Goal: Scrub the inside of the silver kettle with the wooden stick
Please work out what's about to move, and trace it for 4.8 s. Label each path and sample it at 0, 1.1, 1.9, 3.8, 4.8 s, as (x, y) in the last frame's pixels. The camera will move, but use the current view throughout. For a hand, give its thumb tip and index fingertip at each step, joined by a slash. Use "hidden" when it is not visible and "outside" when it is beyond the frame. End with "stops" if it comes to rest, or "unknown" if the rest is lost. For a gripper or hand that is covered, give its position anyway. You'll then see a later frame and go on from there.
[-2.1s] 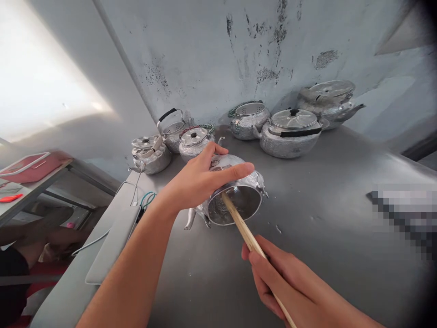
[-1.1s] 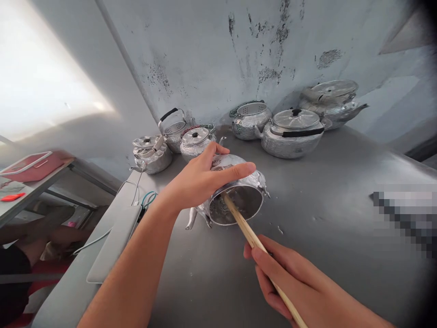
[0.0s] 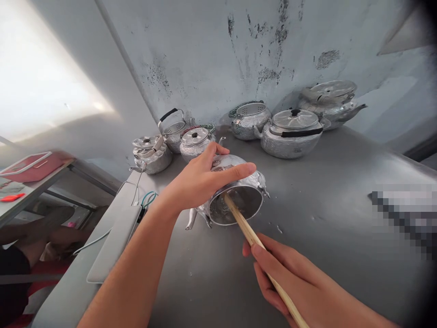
left hand: (257, 164)/(230, 159) (264, 169)/(233, 161) (265, 171)/(234, 161) (261, 164)/(229, 159) (259, 162)/(228, 159)
right hand: (252, 243)/(257, 280) (245, 245)/(254, 280) (249, 245)/(265, 291) (251, 247)/(264, 289) (254, 246)/(268, 288)

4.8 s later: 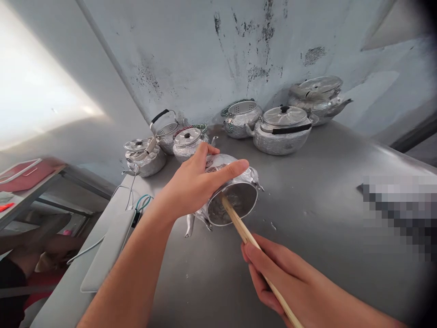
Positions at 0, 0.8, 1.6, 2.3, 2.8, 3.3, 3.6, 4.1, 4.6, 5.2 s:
left hand: (248, 160)/(219, 159) (249, 164)/(221, 160) (252, 170)/(225, 162) (249, 164)/(222, 159) (246, 161)/(220, 159) (246, 160)/(220, 159) (245, 158)/(218, 159) (246, 161)/(219, 160) stops

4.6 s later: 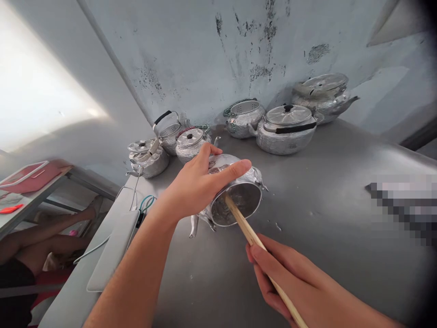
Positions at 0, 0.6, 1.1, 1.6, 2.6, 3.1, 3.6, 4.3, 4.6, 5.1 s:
wooden stick: (265, 260) (263, 258) (263, 259) (266, 258) (272, 253) (262, 250) (262, 252) (261, 250) (264, 261) (263, 280)
left hand: (250, 161)/(223, 160) (250, 162)/(222, 161) (249, 160)/(223, 161) (250, 160)/(222, 161) (250, 161)/(223, 160) (256, 168)/(227, 160) (256, 166)/(225, 160) (255, 166)/(226, 162) (252, 164)/(225, 163) (258, 167)/(225, 164)
right hand: (250, 245)/(264, 287) (249, 248)/(267, 291) (248, 245)/(267, 290) (250, 243)/(265, 285) (257, 236)/(256, 267) (253, 248)/(240, 232) (250, 249)/(239, 229) (255, 244)/(242, 229) (258, 256)/(243, 233) (424, 207)/(424, 227)

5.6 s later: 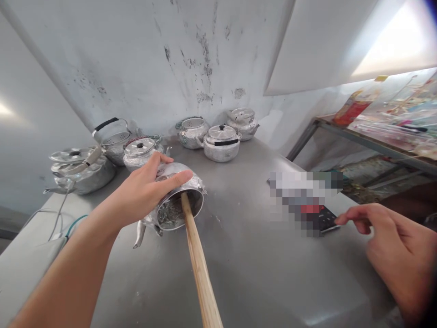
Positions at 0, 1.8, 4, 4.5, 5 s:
left hand: (192, 168)/(172, 169) (191, 169)/(173, 170) (191, 171)/(173, 168) (192, 171)/(173, 168) (195, 183)/(180, 169)

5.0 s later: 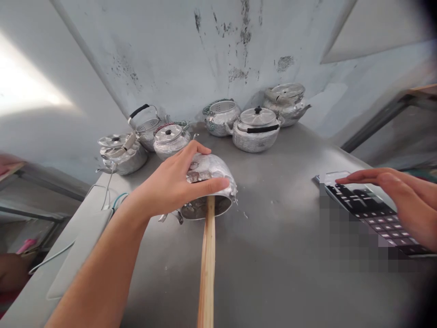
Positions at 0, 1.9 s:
left hand: (227, 178)/(208, 160) (183, 185)/(193, 154)

